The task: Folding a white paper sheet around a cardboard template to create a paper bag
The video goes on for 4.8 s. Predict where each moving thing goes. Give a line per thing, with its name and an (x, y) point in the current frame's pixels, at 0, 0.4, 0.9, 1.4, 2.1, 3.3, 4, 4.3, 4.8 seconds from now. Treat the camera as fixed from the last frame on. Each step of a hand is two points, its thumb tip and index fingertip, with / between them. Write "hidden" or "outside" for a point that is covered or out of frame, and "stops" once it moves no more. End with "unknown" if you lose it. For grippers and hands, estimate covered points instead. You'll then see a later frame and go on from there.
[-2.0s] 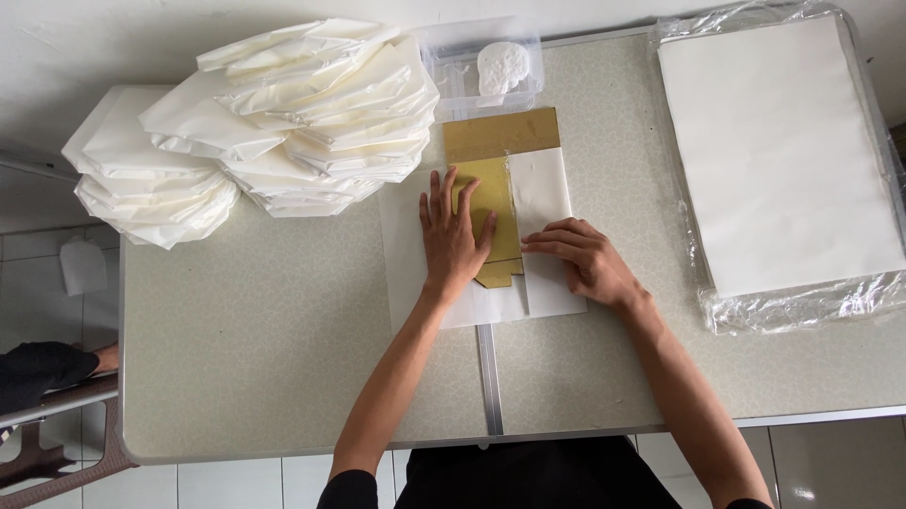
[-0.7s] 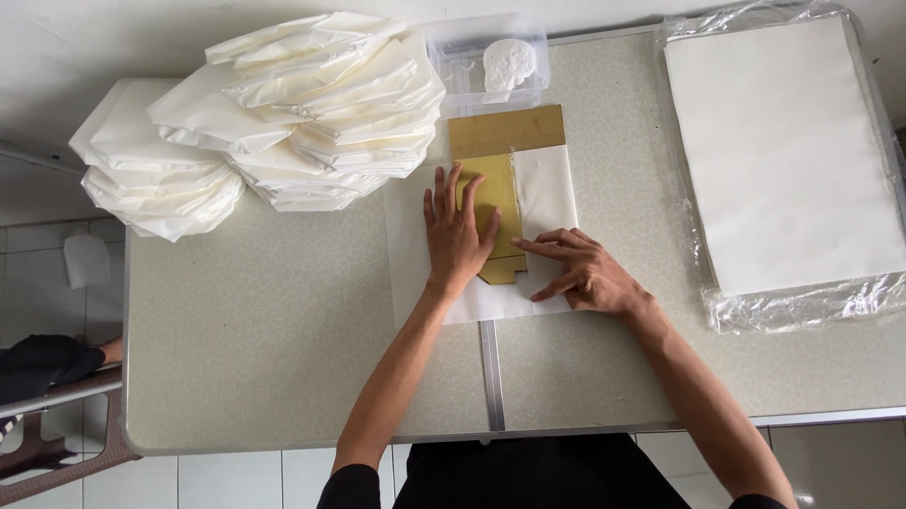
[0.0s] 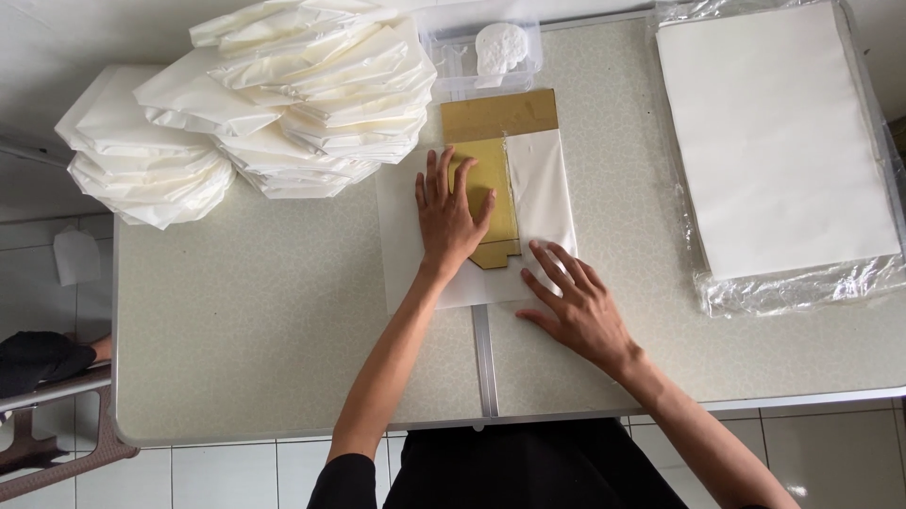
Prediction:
right hand: (517, 309)/(518, 272) (543, 300)/(530, 284) (522, 300)/(517, 286) (539, 117)/(533, 102) (506, 95)/(509, 59) (531, 283)/(534, 277) (536, 318)/(526, 298) (546, 280)/(525, 275) (564, 279)/(530, 268)

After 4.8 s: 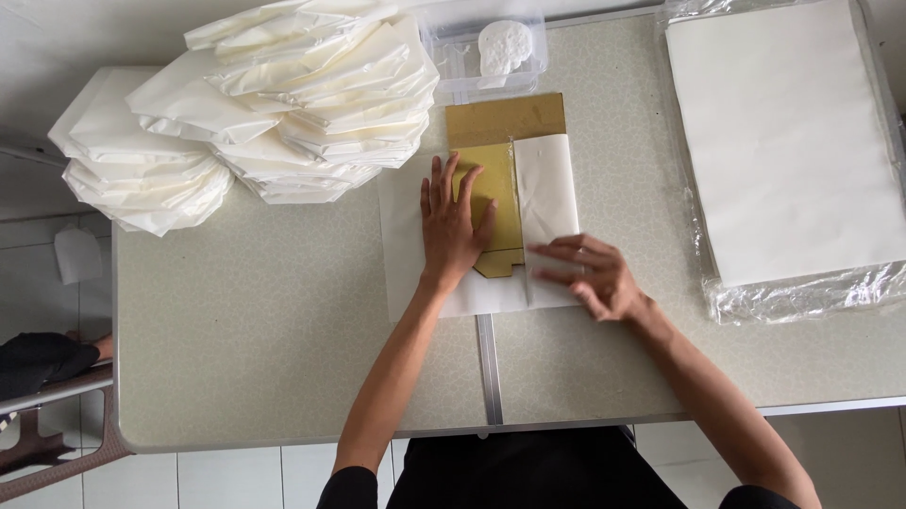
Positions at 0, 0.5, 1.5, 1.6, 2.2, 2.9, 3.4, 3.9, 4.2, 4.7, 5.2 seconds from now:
white paper sheet: (501, 225) (495, 229) (518, 227) stops
left hand: (495, 203)/(482, 169) (440, 224)/(393, 208) (500, 234)/(492, 165) (529, 227)/(512, 172) (534, 238)/(515, 172) (532, 239)/(513, 172) (530, 241)/(511, 174) (530, 244)/(511, 174) (540, 273)/(523, 189) (536, 309)/(525, 214) (535, 313)/(526, 213)
right hand: (572, 288)/(536, 276) (559, 207)/(545, 174) (534, 221)/(536, 168) (533, 223)/(536, 169) (531, 224)/(535, 175) (530, 227)/(535, 175) (531, 228)/(536, 176) (524, 236)/(536, 173) (539, 279)/(535, 181) (537, 294)/(520, 196) (539, 297)/(520, 198)

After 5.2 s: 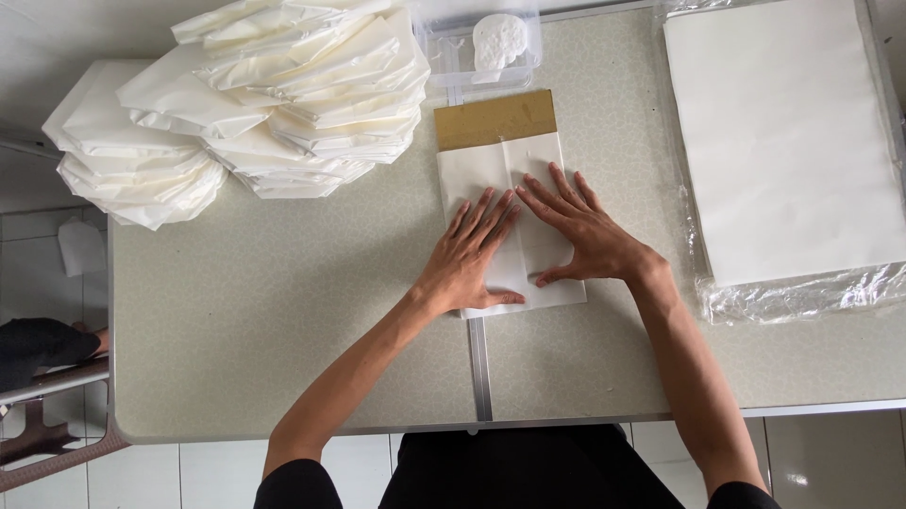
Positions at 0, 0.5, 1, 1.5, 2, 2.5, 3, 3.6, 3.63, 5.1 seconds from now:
left hand: (527, 309)/(519, 209) (515, 303)/(514, 200) (514, 292)/(511, 195) (507, 158)/(506, 126) (507, 136)/(504, 122) (507, 133)/(503, 122) (497, 140)/(505, 127) (482, 131)/(491, 135) (483, 131)/(492, 133) (544, 131)/(546, 122)
right hand: (531, 293)/(513, 193) (520, 302)/(517, 198) (520, 301)/(522, 192) (520, 303)/(523, 190) (500, 165)/(532, 88) (494, 252)/(549, 139) (509, 319)/(527, 200) (438, 209)/(451, 105) (440, 217)/(453, 113) (539, 151)/(584, 57)

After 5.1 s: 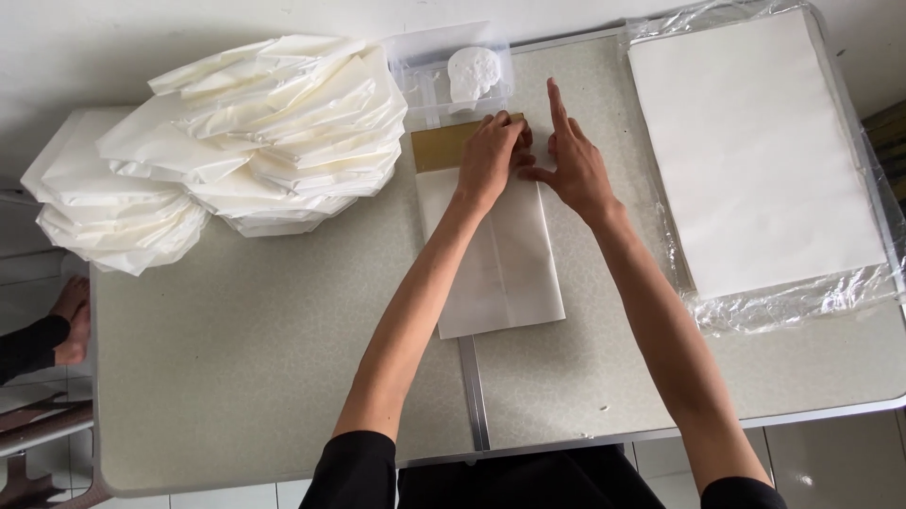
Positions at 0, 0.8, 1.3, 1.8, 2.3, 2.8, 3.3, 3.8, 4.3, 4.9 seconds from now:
brown cardboard template: (464, 144) (463, 141) (484, 153) (482, 155) (479, 157) (476, 161) (478, 156) (479, 154) (495, 147) (496, 147)
left hand: (522, 154)/(523, 145) (532, 154)/(524, 144) (486, 291)/(486, 274) (499, 314)/(474, 288) (484, 340)/(482, 292) (496, 339)/(465, 294) (487, 275)/(475, 270) (506, 245)/(509, 244) (507, 249)/(510, 249) (501, 257)/(501, 235)
right hand: (518, 174)/(554, 83) (536, 286)/(555, 186) (519, 316)/(514, 249) (522, 346)/(507, 266) (533, 331)/(507, 256) (535, 320)/(507, 242) (516, 274)/(516, 221) (502, 279)/(516, 221) (539, 295)/(536, 218) (541, 294)/(530, 231)

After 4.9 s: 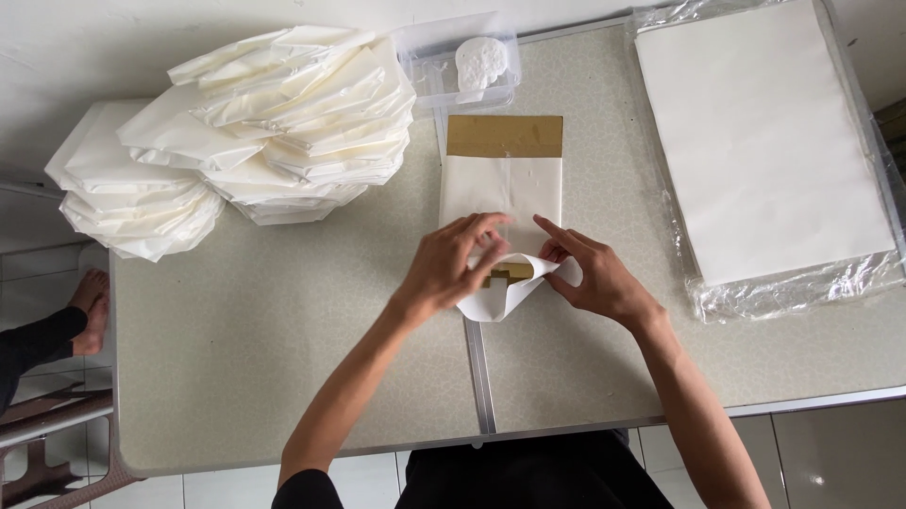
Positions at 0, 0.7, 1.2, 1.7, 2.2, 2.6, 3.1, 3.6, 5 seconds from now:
left hand: (509, 244)/(508, 224) (460, 264)/(489, 202) (496, 232)/(489, 161) (500, 217)/(489, 164) (506, 201)/(485, 157) (503, 193)/(490, 160) (496, 212)/(505, 200) (496, 216)/(500, 203) (501, 200)/(503, 185)
right hand: (548, 283)/(537, 220) (541, 265)/(540, 212) (534, 236)/(552, 180) (501, 205)/(550, 154) (535, 249)/(553, 173) (527, 235)/(549, 166) (531, 236)/(544, 179) (533, 234)/(539, 184) (534, 231)/(538, 188)

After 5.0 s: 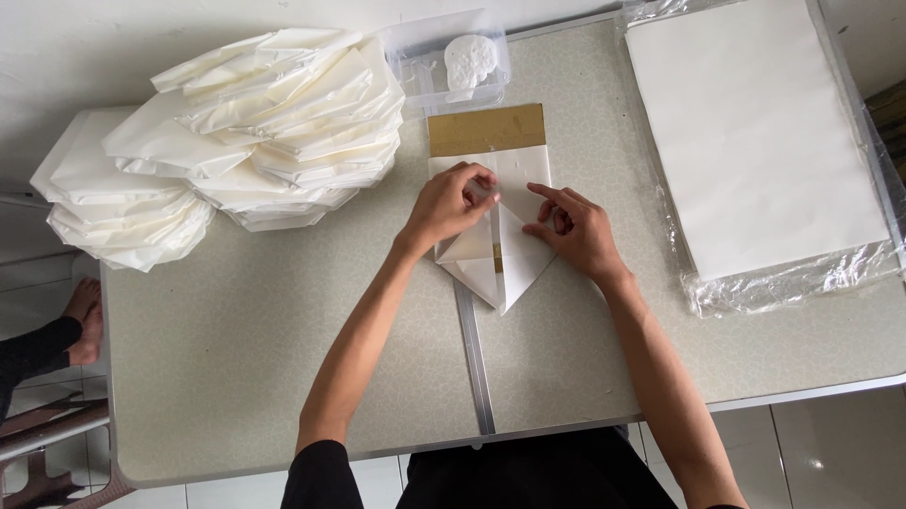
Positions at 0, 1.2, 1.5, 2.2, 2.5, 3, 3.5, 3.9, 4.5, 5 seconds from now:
left hand: (496, 199)/(497, 184) (487, 236)/(472, 212) (485, 267)/(456, 230) (458, 269)/(456, 246) (465, 268)/(476, 182) (507, 226)/(501, 142) (496, 208)/(498, 145) (497, 183)/(496, 145) (503, 223)/(500, 148) (503, 177)/(500, 148)
right hand: (529, 229)/(532, 187) (533, 222)/(529, 195) (496, 260)/(519, 188) (512, 259)/(512, 209) (523, 233)/(531, 184) (499, 210)/(530, 143) (440, 265)/(485, 166) (482, 208)/(530, 129) (504, 180)/(530, 141) (497, 210)/(517, 155)

